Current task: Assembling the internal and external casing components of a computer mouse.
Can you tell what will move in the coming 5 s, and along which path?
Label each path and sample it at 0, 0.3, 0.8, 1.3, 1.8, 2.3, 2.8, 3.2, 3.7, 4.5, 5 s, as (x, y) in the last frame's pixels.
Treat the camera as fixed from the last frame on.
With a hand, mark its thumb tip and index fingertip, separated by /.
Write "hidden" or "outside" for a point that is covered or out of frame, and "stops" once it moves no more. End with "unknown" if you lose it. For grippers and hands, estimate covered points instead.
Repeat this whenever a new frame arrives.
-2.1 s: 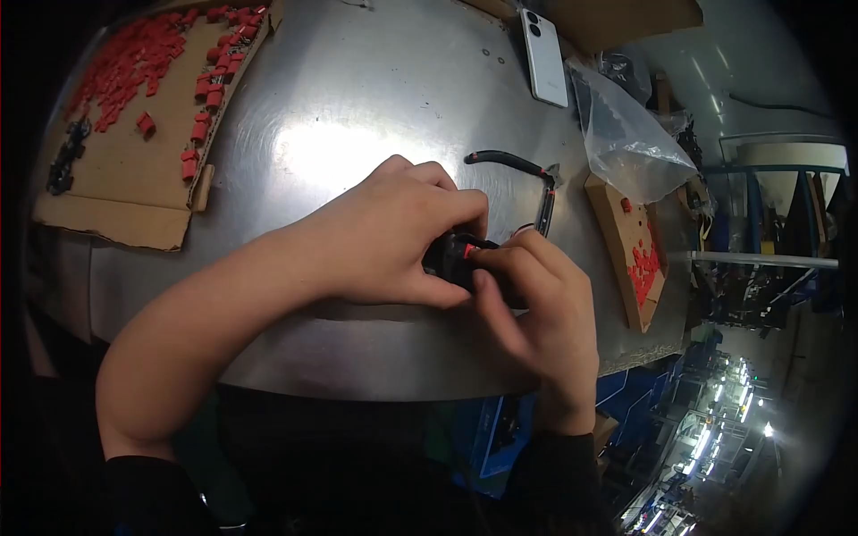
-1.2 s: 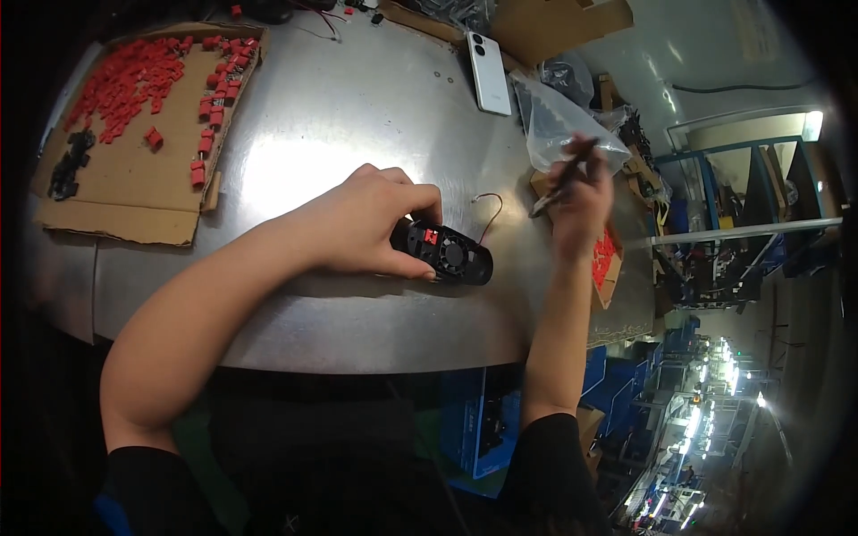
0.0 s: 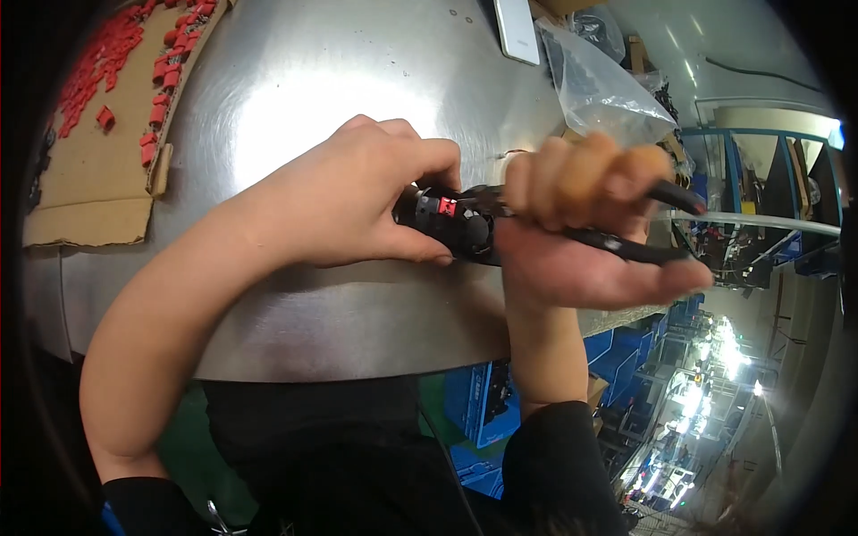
black oval casing with fan: (456, 224) (449, 224) (457, 223) (467, 229) (466, 172) (461, 127) (469, 108) (483, 123) (475, 141) (467, 180) (475, 161)
black-handled cutting pliers: (590, 225) (570, 216) (593, 234) (554, 106) (531, 125) stops
small flat red switch cap: (446, 206) (440, 207) (448, 207) (442, 208) (444, 156) (443, 105) hidden hidden hidden hidden hidden
red push-button switch: hidden hidden hidden hidden hidden hidden (438, 89) (440, 99) (424, 123) (389, 128) (410, 125)
left hand: (435, 249)/(435, 186) (433, 246)/(433, 186) (433, 245)/(433, 187) (425, 254)/(431, 189) (433, 212)/(432, 144) (436, 149)/(432, 98) (436, 106)/(423, 78) (421, 117)/(436, 78) (417, 134)/(446, 100) (394, 153)/(418, 78) (410, 143)/(441, 101)
right hand: (718, 299)/(625, 197) (702, 265)/(564, 166) (711, 327)/(612, 207) (513, 104)/(540, 79) (468, 185)/(481, 100) (455, 157)/(467, 100) (513, 117)/(454, 89) (547, 118)/(450, 110) (545, 131)/(438, 131) (590, 219)/(469, 115) (531, 187)/(453, 134)

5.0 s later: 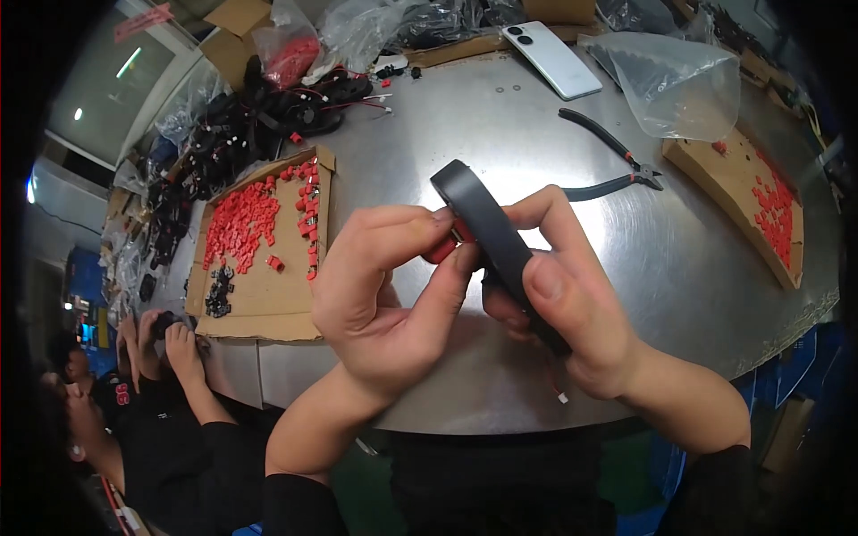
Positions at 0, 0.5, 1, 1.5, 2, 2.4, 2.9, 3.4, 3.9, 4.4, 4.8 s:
black oval casing with fan: (499, 252) (474, 277) (479, 252) (496, 234) (476, 269) (474, 278) (485, 278) (478, 347) (467, 368) (491, 332) (525, 306)
small flat red switch cap: hidden (454, 242) (458, 218) (474, 202) (455, 245) (455, 248) (456, 251) hidden hidden hidden hidden
red push-button switch: (444, 245) hidden hidden hidden hidden hidden hidden (445, 319) (461, 353) (470, 295) hidden
left hand: (461, 252)/(446, 224) (423, 255)/(409, 234) (424, 230)/(423, 211) (423, 204)/(431, 207) (437, 239)/(435, 209) (443, 238)/(436, 218) (450, 240)/(444, 221) (489, 409)/(355, 298) (494, 397)/(444, 451) (499, 345)/(452, 228) (487, 263)/(484, 226)
right hand: (513, 266)/(486, 234) (463, 348)/(495, 210) (471, 318)/(490, 189) (486, 284)/(492, 186) (485, 303)/(465, 218) (482, 307)/(460, 224) (475, 319)/(469, 212) (503, 348)/(490, 307) (510, 368)/(483, 338) (505, 345)/(494, 295) (502, 265)/(502, 268)

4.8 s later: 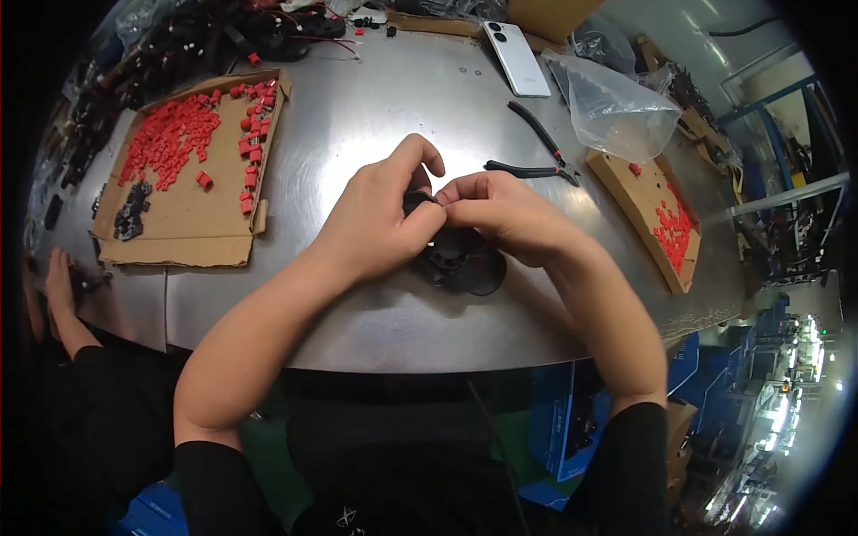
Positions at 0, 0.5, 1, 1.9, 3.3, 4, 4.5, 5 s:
black oval casing with fan: (456, 252) (469, 256) (465, 245) (475, 230) (473, 226) (495, 259) (507, 259) (512, 259)
black-handled cutting pliers: (540, 151) (540, 151) (540, 151) (540, 151) (540, 151) (528, 168) (641, 210) (570, 237)
small flat red switch cap: hidden hidden (445, 220) (459, 210) (458, 214) (475, 246) hidden hidden
left hand: (432, 206)/(432, 174) (446, 188)/(443, 183) (431, 216)/(449, 195) (445, 247)/(452, 195) (446, 251)/(443, 203) (461, 286)/(471, 236) (488, 281)/(479, 244) (487, 285)/(477, 245)
right hand: (442, 212)/(437, 216) (449, 220)/(458, 231) (452, 219)/(459, 221) (478, 256)/(472, 202) (483, 258)/(472, 196) (511, 184)/(534, 117) (717, 239)/(701, 174) (637, 263)/(603, 184)

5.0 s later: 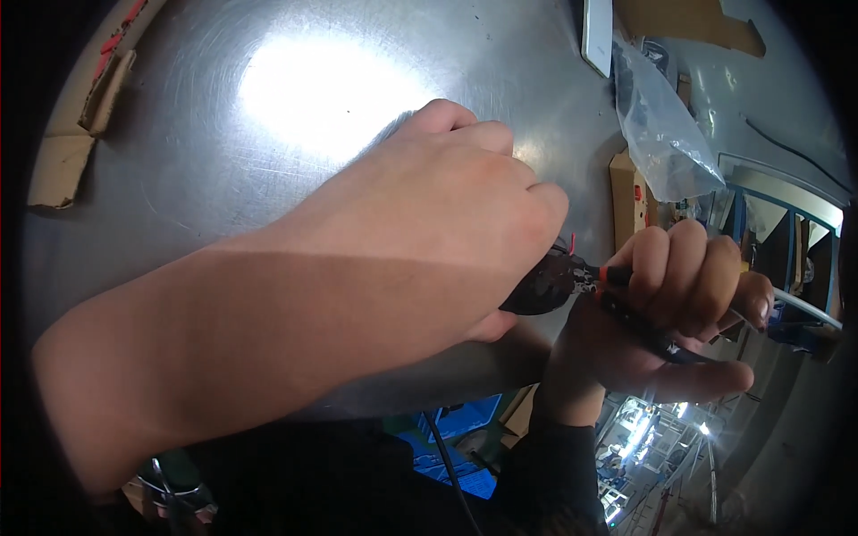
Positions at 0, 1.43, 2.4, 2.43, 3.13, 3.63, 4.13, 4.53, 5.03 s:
black oval casing with fan: (539, 281) (522, 256) (514, 258) (512, 257) (515, 266) (507, 261) (506, 250) (580, 172) (540, 160)
black-handled cutting pliers: (643, 301) (578, 170) stops
small flat red switch cap: hidden (509, 235) (504, 235) (502, 235) (505, 235) (507, 235) (502, 220) (520, 181) (536, 143)
left hand: (478, 296)/(498, 241) (463, 280)/(494, 216) (459, 228)/(464, 201) (457, 229)/(463, 202) (456, 291)/(503, 236) (442, 288)/(495, 229) (459, 249)/(515, 187) (507, 169)/(526, 133) (395, 9)/outside
right hand: (741, 417)/(758, 314) (493, 316)/(531, 211) (487, 316)/(525, 213) (487, 317)/(524, 214) (487, 313)/(531, 213) (490, 306)/(533, 215) (488, 297)/(530, 208) (569, 201)/(569, 150) (528, 183)/(543, 138)

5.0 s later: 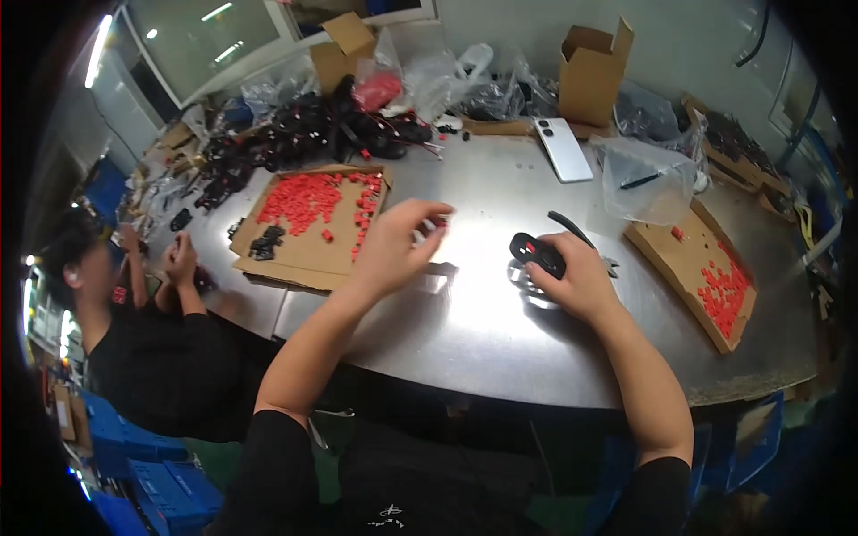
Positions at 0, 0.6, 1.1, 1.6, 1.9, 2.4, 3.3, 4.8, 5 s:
black oval casing with fan: (539, 255) (522, 255) (524, 257) (526, 260) (513, 279) (510, 288) (507, 290) (504, 296) (505, 297)
small flat red switch cap: (531, 248) (515, 243) (514, 244) (514, 245) (499, 264) (499, 279) (505, 286) (502, 294) (502, 296)
red push-button switch: (327, 236) (314, 231) (377, 238) (478, 251) hidden hidden (498, 277) (495, 287) (494, 289)
left hand: (436, 229)/(441, 209) (321, 233)/(314, 228) (321, 224)/(323, 207) (468, 262)/(475, 242) (488, 281)/(489, 258) (483, 286)/(486, 263) (483, 279)/(484, 263) (479, 293)/(482, 277) (479, 295)/(482, 276)

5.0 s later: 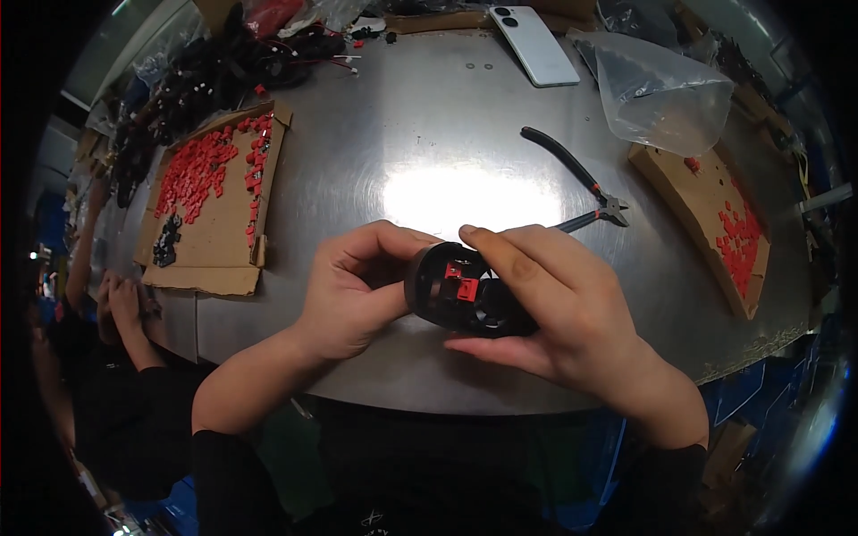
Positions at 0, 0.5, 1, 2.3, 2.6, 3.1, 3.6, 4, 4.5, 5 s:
black oval casing with fan: (472, 291) (470, 283) (475, 278) (476, 276) (478, 276) (487, 270) (486, 268) (487, 275) stops
small flat red switch cap: (468, 289) (466, 283) (466, 277) (472, 272) (470, 274) (475, 267) (485, 273) (552, 200) (549, 199) (542, 198)
red push-button switch: (453, 271) (457, 262) (459, 258) (459, 261) (457, 262) (464, 258) (472, 259) (468, 260) (460, 265) (460, 265)
left hand: (430, 288)/(432, 253) (400, 256)/(445, 243) (418, 239)/(455, 235) (440, 279)/(442, 241) (437, 304)/(450, 246) (449, 305)/(462, 243) (461, 307)/(462, 249) (457, 307)/(463, 248) (448, 307)/(457, 252) (450, 307)/(457, 252)
right hand: (469, 341)/(470, 235) (475, 331)/(476, 230) (462, 328)/(470, 223) (476, 310)/(478, 246) (472, 319)/(477, 242) (473, 315)/(505, 217) (493, 291)/(485, 257) (552, 200)/(553, 188) (568, 205)/(565, 187) (551, 207)/(548, 184)

